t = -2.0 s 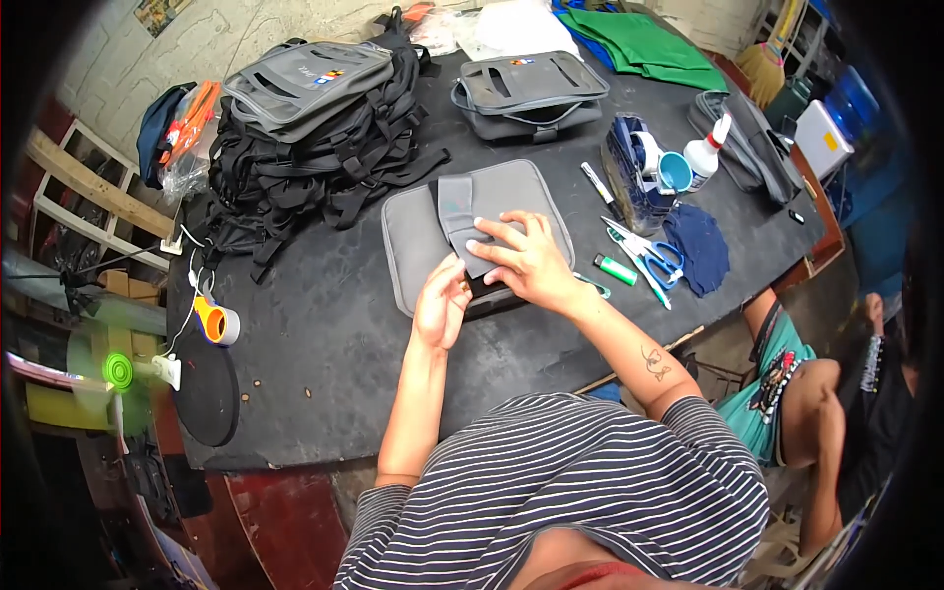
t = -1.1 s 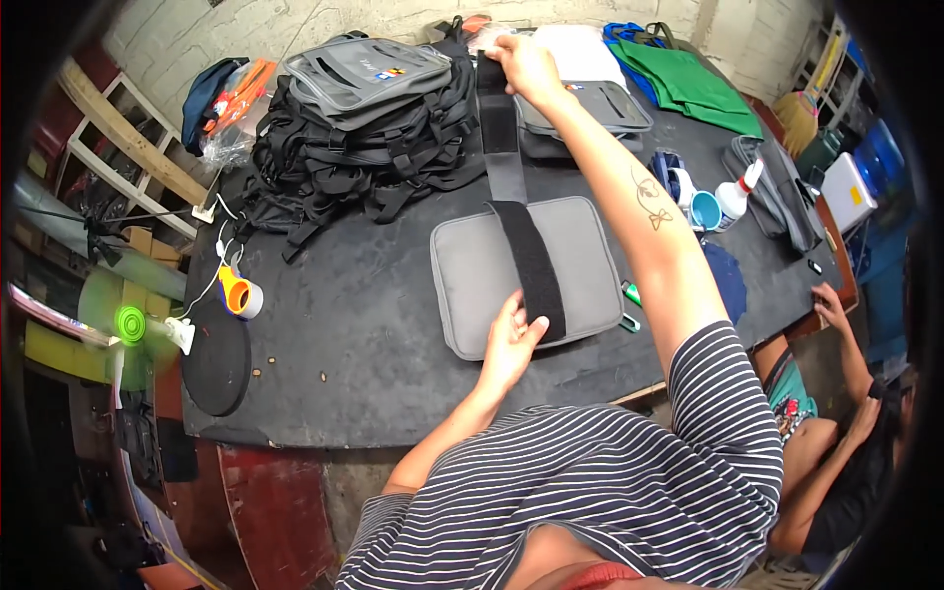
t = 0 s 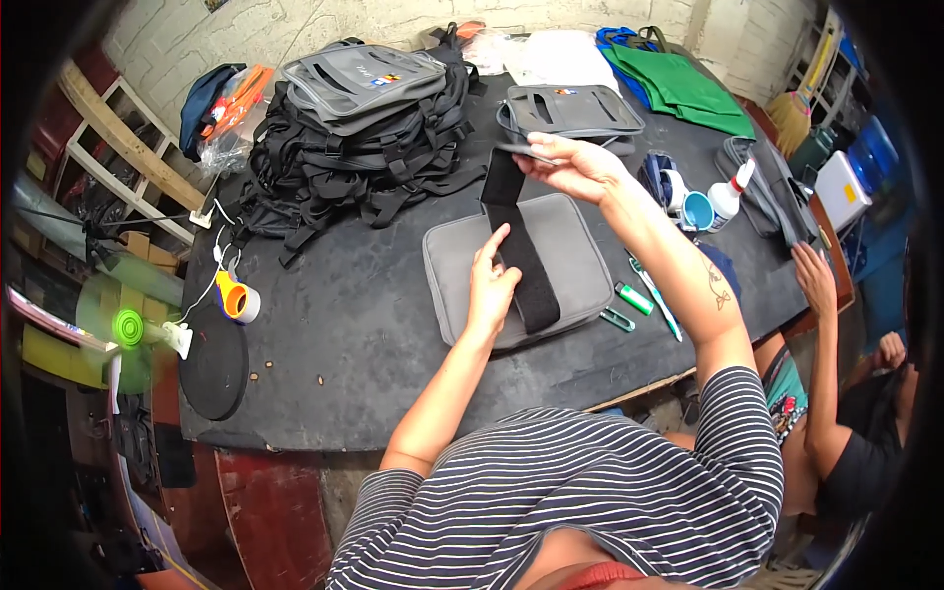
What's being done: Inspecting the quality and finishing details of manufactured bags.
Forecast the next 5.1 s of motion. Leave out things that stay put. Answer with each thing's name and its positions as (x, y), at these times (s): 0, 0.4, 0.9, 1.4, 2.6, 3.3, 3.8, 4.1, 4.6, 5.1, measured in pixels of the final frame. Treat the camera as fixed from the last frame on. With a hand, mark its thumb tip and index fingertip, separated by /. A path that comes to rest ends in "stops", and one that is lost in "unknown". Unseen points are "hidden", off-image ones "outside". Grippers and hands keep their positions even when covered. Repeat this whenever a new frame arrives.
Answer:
left hand: (516, 277)/(507, 227) (536, 301)/(550, 268) (526, 252)/(518, 216) (513, 248)/(500, 212) (497, 221)/(470, 188) (519, 279)/(513, 244) (507, 263)/(512, 235) (501, 261)/(500, 229) (499, 257)/(502, 231) (500, 253)/(506, 231)
right hand: (533, 149)/(524, 140) (535, 104)/(534, 96) (525, 105)/(523, 97) (514, 120)/(498, 105) (498, 131)/(485, 121) (514, 170)/(494, 150) (536, 270)/(521, 244) (537, 284)/(525, 261) (537, 295)/(529, 274) (538, 294)/(529, 275)

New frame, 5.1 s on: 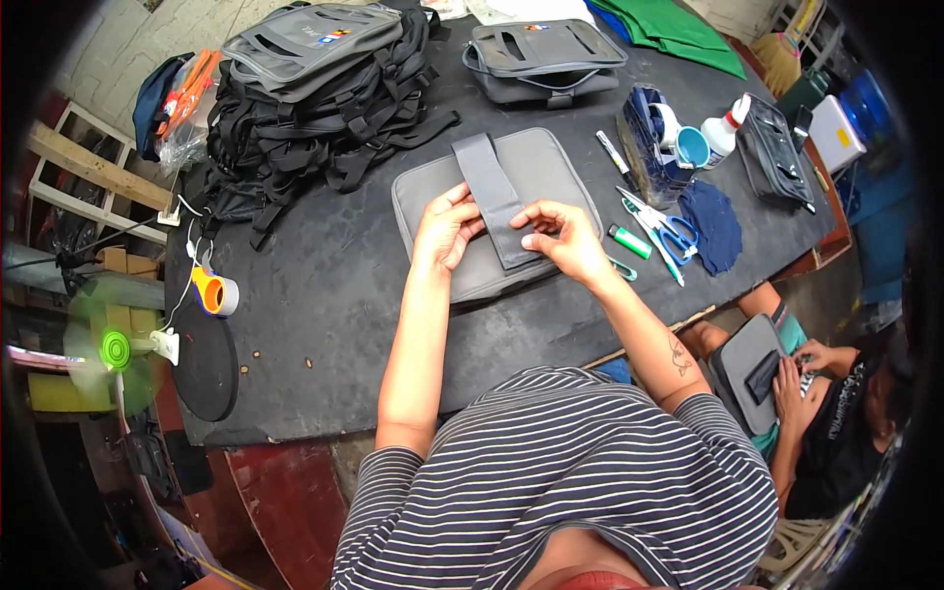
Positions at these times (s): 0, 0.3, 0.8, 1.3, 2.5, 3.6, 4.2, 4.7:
left hand: (479, 203)/(484, 179) (479, 199)/(480, 177) (476, 197)/(478, 171) (480, 199)/(483, 178) (487, 186)/(490, 176) (497, 187)/(496, 166) (502, 187)/(503, 155) (488, 185)/(488, 157)
right hand: (525, 245)/(514, 225) (526, 245)/(514, 225) (521, 238)/(517, 219) (507, 212)/(516, 188) (493, 187)/(500, 175) (506, 179)/(510, 167) (513, 177)/(520, 156) (514, 216)/(508, 196)

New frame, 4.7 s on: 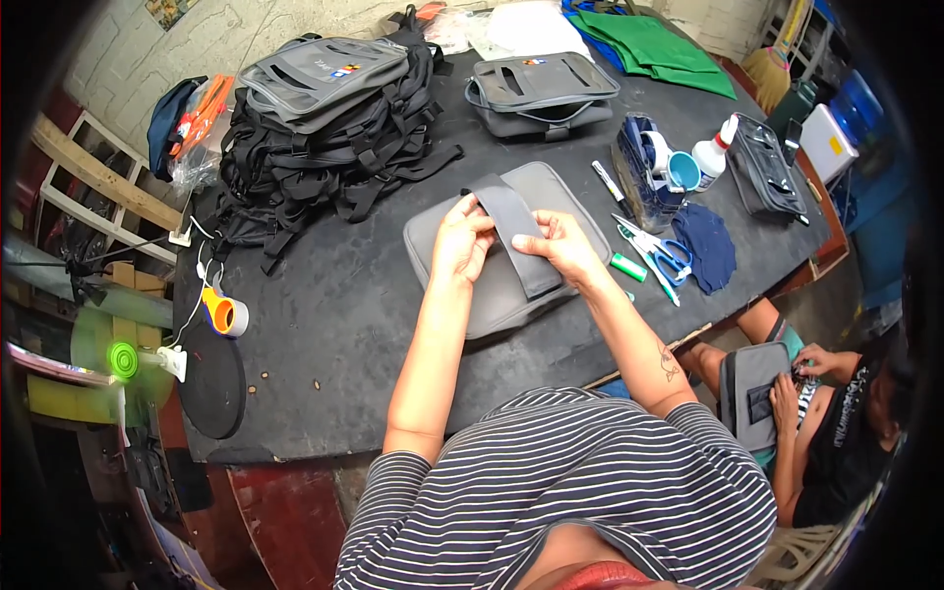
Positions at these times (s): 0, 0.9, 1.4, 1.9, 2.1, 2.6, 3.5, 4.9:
gray zippered bag with velcro strap: (506, 248) (479, 229) (495, 231) stops
small green thread snips: (613, 289) (613, 289) (601, 284) (621, 272) (634, 228) (573, 183) (574, 188) (601, 197)
left hand: (490, 216)/(490, 189) (447, 155)/(420, 154) (459, 243)/(448, 223) (382, 280)/(374, 269) (384, 296)/(372, 283) (476, 325)/(468, 294) (463, 324)/(467, 294) (584, 306)/(583, 281)
right hand: (514, 244)/(508, 226) (524, 284)/(529, 240) (605, 289)/(613, 268) (620, 284)/(627, 279) (643, 244)/(642, 246) (595, 188)/(597, 182) (605, 192)/(607, 190) (642, 209)/(631, 205)

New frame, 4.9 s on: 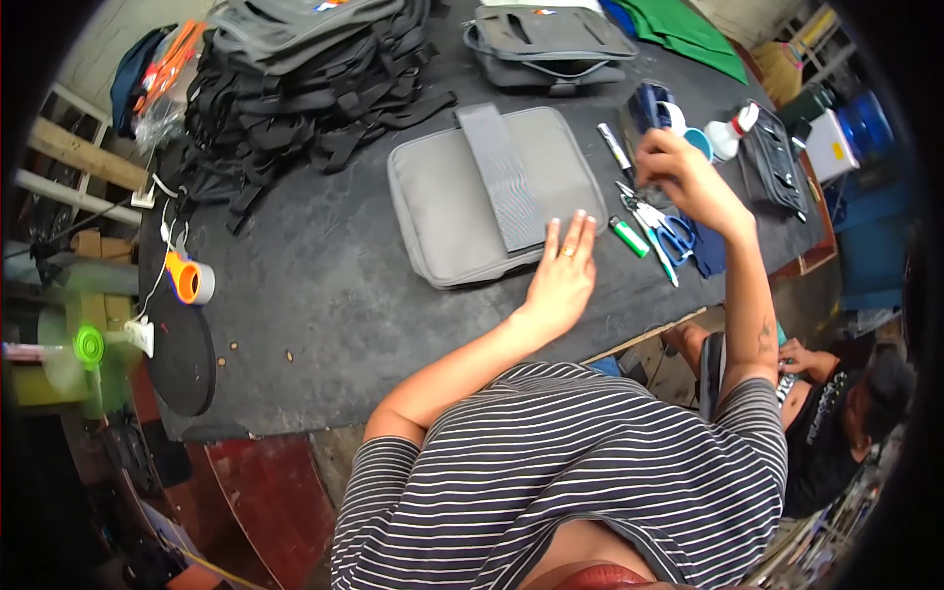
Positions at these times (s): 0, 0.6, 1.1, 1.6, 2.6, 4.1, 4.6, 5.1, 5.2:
gray zippered bag with velcro strap: (497, 196) (500, 195) (500, 195) (500, 195) (489, 165) (474, 137) (445, 155) (453, 138) (455, 138)
small green thread snips: (634, 171) hidden hidden (649, 119) hidden (646, 259) stops
left hand: (585, 278)/(586, 251) (584, 279)/(586, 242) (586, 280)/(587, 241) (569, 284)/(583, 262) (415, 231)/(387, 191) (424, 72)/(417, 92) (428, 78)/(418, 61) (432, 123)/(462, 77) (435, 130)/(459, 83)
right hand: (664, 186)/(653, 181) (581, 171)/(586, 163) (582, 168)/(581, 164) (653, 134)/(648, 122) (592, 211)/(597, 184) (591, 247)/(596, 232) (584, 245)/(585, 241) stops

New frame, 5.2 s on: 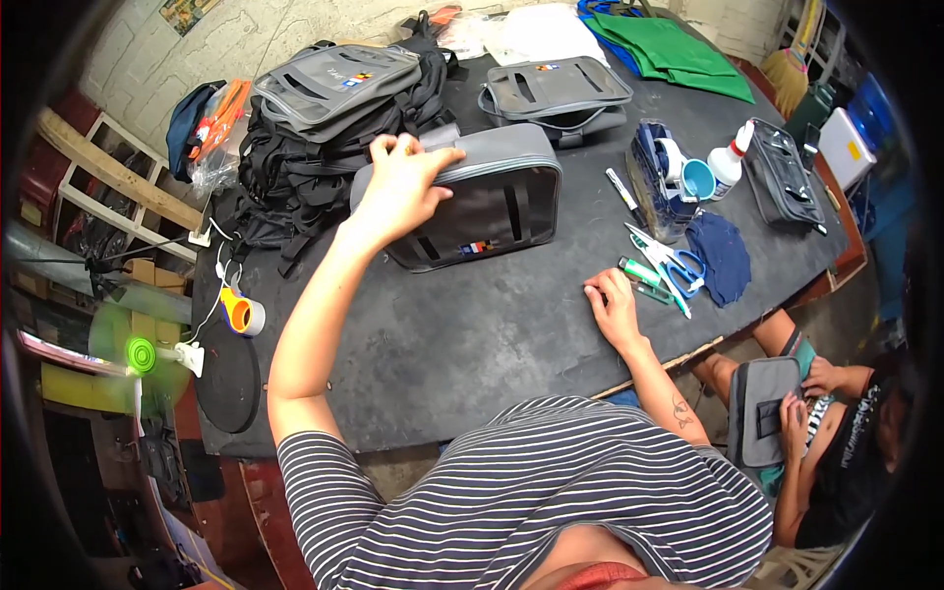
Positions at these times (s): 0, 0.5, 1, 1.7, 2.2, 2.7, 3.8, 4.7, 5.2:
gray zippered bag with velcro strap: (463, 198) (459, 202) (463, 200) (455, 197) (477, 185) stops
left hand: (444, 192)/(459, 151) (372, 192)/(364, 170) (418, 227)/(390, 217) (328, 263)/(338, 231) (428, 227)/(401, 203) (443, 262)/(404, 246) (429, 258)/(407, 247) stops
right hand: (589, 290)/(591, 285) (564, 206)/(573, 168) (517, 174)/(516, 154) (614, 156)/(574, 138) (563, 173)/(558, 153) (558, 218)/(565, 208) (566, 218)/(568, 214) stops

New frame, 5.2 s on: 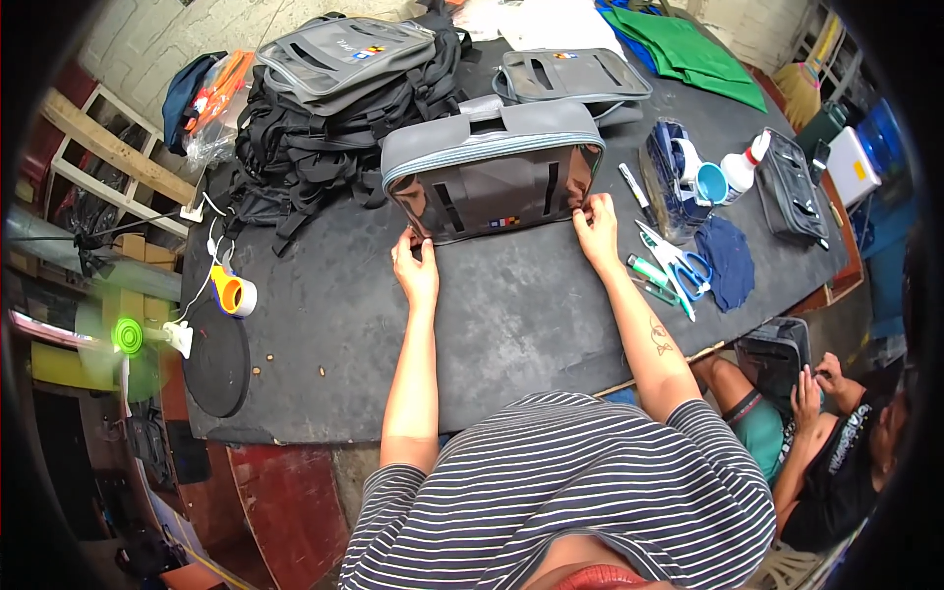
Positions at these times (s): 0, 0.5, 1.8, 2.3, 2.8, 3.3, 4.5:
green lighter: (647, 271) hidden (533, 246) (531, 244) (536, 240) (531, 245) (557, 238)
left hand: (428, 242)/(412, 229) (400, 241)/(395, 221) (477, 280)/(420, 245) (471, 274)/(418, 244) unknown
right hand: (577, 212)/(584, 206) (629, 242)/(632, 231) (516, 246)/(537, 237) (518, 245)/(534, 237) (522, 239)/(541, 234) (515, 246)/(536, 238) (540, 238)/(562, 233)

